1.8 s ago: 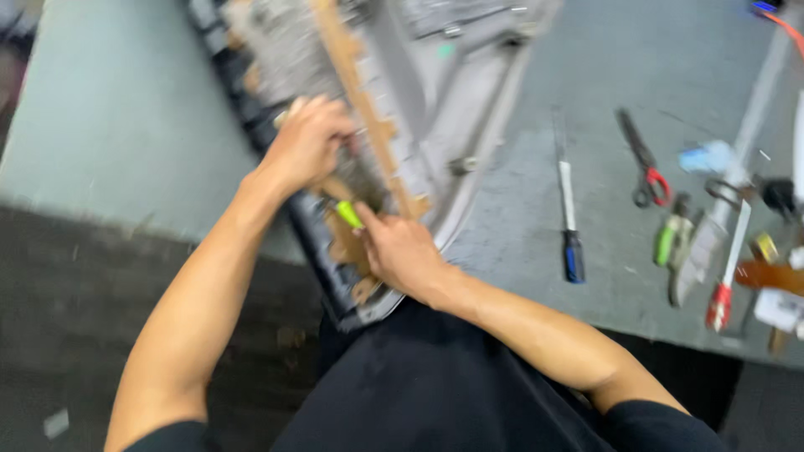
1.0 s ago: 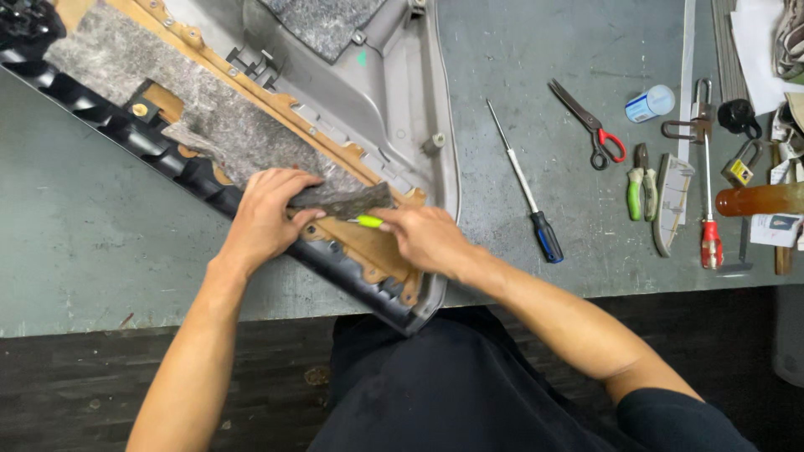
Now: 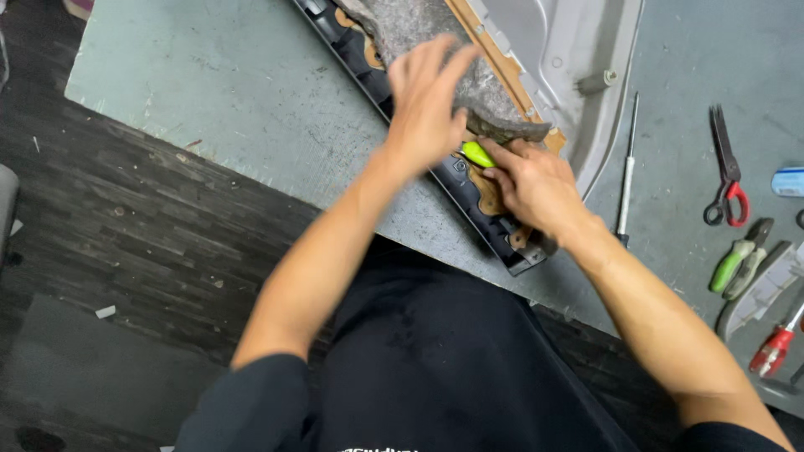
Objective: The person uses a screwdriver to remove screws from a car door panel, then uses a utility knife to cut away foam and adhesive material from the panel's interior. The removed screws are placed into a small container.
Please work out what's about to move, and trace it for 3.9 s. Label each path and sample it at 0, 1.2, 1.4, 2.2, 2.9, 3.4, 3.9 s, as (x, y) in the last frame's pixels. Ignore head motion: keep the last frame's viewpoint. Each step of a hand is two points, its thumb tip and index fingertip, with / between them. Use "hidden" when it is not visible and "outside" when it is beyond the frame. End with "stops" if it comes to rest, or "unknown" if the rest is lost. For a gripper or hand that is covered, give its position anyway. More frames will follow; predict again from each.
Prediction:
gray car door panel: (496, 63) (446, 72) (455, 71) (446, 85) stops
neon green utility knife: (484, 158) (422, 167) (414, 164) (411, 166) (416, 159) (419, 159) (426, 153)
gray felt insulation pad: (427, 31) (390, 67) stops
left hand: (461, 111)/(463, 52) (372, 149)/(386, 149) (368, 143)/(381, 137) (334, 132)/(387, 125) (339, 134)/(386, 129) (343, 136)/(384, 130) (348, 136)/(388, 128)
right hand: (491, 172)/(480, 139) (429, 182)/(423, 161) (429, 180)/(411, 152) (418, 181)/(401, 149) (419, 179)/(404, 141) (419, 176)/(404, 140) (429, 176)/(409, 137)

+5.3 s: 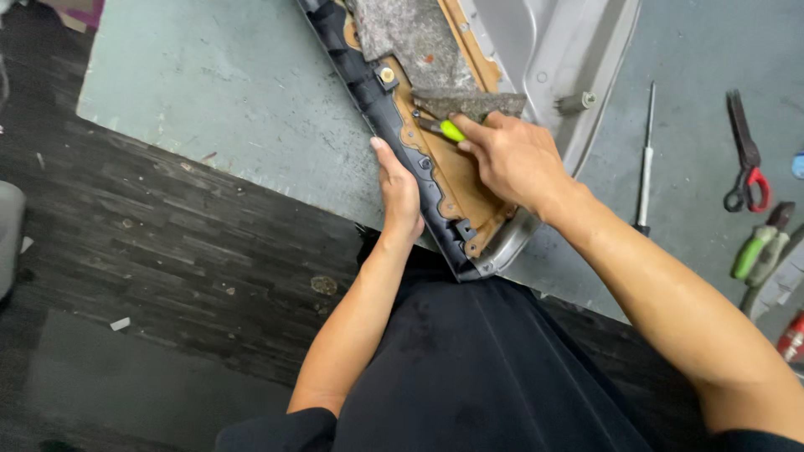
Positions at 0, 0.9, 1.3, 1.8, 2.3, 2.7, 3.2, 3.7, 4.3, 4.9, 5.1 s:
gray car door panel: (477, 69) (443, 21) (442, 22) (485, 58) (496, 70) (494, 75) (472, 60) (468, 27) (463, 40) (490, 69) (500, 72)
neon green utility knife: (459, 133) (465, 140) (487, 120) (541, 133) (533, 117) (513, 116) (524, 107) (528, 101) (521, 106) (491, 122) (471, 130)
gray felt insulation pad: (415, 40) (415, 40) (415, 40) (415, 40) (415, 40) (441, 69) (418, 48) (444, 48) (441, 54) (442, 71) (449, 80)
left hand: (375, 144)/(406, 132) (397, 138)/(402, 126) (410, 131)/(393, 117) (457, 168)/(439, 157) (417, 141)/(415, 99) (439, 114)/(429, 98) (430, 142)/(450, 105) (448, 129)/(447, 104) (451, 114)/(439, 94) (434, 103)/(434, 83) (437, 98)/(436, 80)
right hand: (465, 148)/(455, 120) (472, 150)/(460, 121) (493, 134)/(485, 102) (549, 143)/(538, 117) (538, 128)/(530, 95) (515, 125)/(503, 97) (532, 113)/(518, 92) (536, 105)/(522, 86) (530, 113)/(517, 90) (502, 134)/(480, 105) (489, 142)/(463, 119)

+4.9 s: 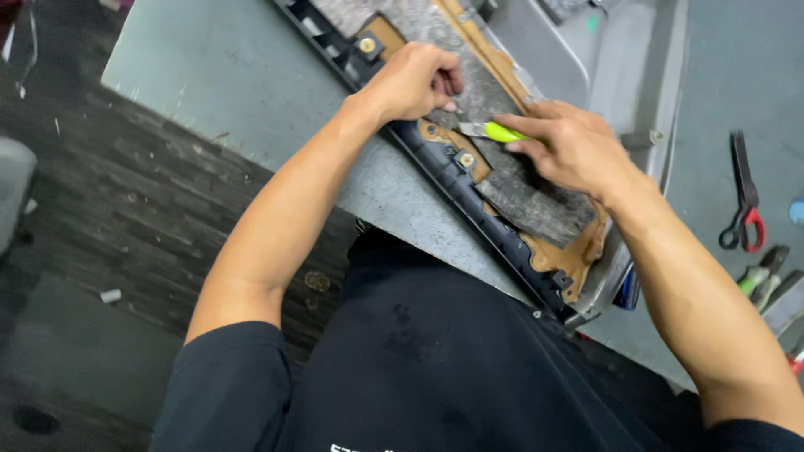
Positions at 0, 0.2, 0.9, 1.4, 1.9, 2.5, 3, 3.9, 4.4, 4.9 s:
gray car door panel: (509, 82) (518, 86) (517, 93) (528, 90) (521, 88) (523, 89) (524, 93) (519, 88) (526, 86) (527, 93)
neon green utility knife: (505, 133) (484, 138) (472, 141) (483, 138) stops
left hand: (450, 109)/(453, 89) (454, 105)/(455, 87) (407, 137)/(426, 134) (402, 126)/(419, 118) (398, 122)/(418, 113) (401, 124)/(417, 118) (404, 127)/(419, 120) (407, 125)/(423, 118) (405, 130)/(419, 124) (406, 132)/(417, 124)
right hand: (514, 146)/(495, 115) (501, 152)/(478, 127) (487, 155)/(463, 133) (490, 150)/(468, 129) (486, 145)/(460, 122) (501, 139)/(466, 122) (492, 148)/(468, 125) (486, 143)/(461, 116) stops

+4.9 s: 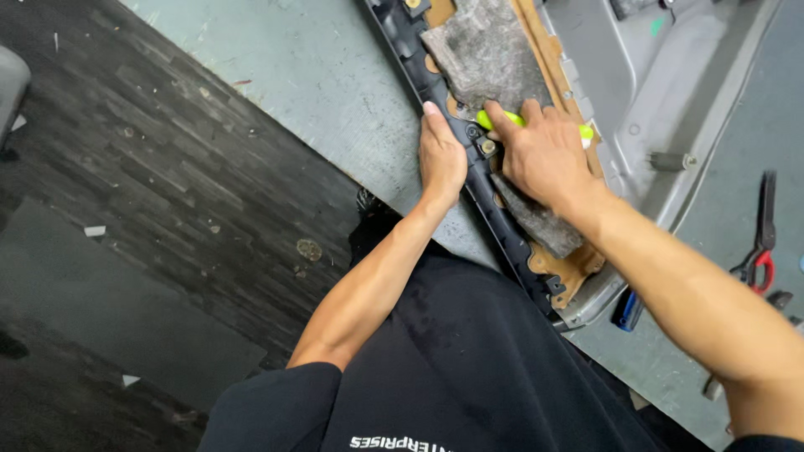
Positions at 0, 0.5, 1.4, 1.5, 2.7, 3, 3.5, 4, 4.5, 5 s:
gray car door panel: (559, 88) (558, 85) (556, 86) (553, 83) (553, 79) (558, 79) (548, 36) (541, 41) (534, 48) (531, 48)
neon green utility knife: (506, 121) (502, 124) (495, 122) (494, 122) (512, 115) (591, 129) (606, 172) (613, 196) (615, 195) (603, 170)
gray felt insulation pad: (496, 72) (496, 72) (496, 72) (496, 72) (496, 72) (496, 72) (499, 51) (497, 56) (487, 55) (485, 53)
left hand: (426, 108)/(438, 103) (427, 106)/(440, 102) (427, 105)/(439, 99) (427, 104)/(439, 99) (430, 105)/(435, 95) (454, 120)/(448, 105) (471, 102)/(482, 82) (467, 89)/(471, 80) (437, 74)/(468, 45) (447, 50)/(453, 38)
right hand: (502, 137)/(485, 106) (500, 135)/(482, 101) (502, 129)/(488, 106) (502, 135)/(487, 109) (527, 113)/(508, 98) (602, 115)/(586, 92) (617, 167)/(608, 141) (625, 186)/(617, 161) (632, 181)/(621, 159) (604, 169)/(606, 141)

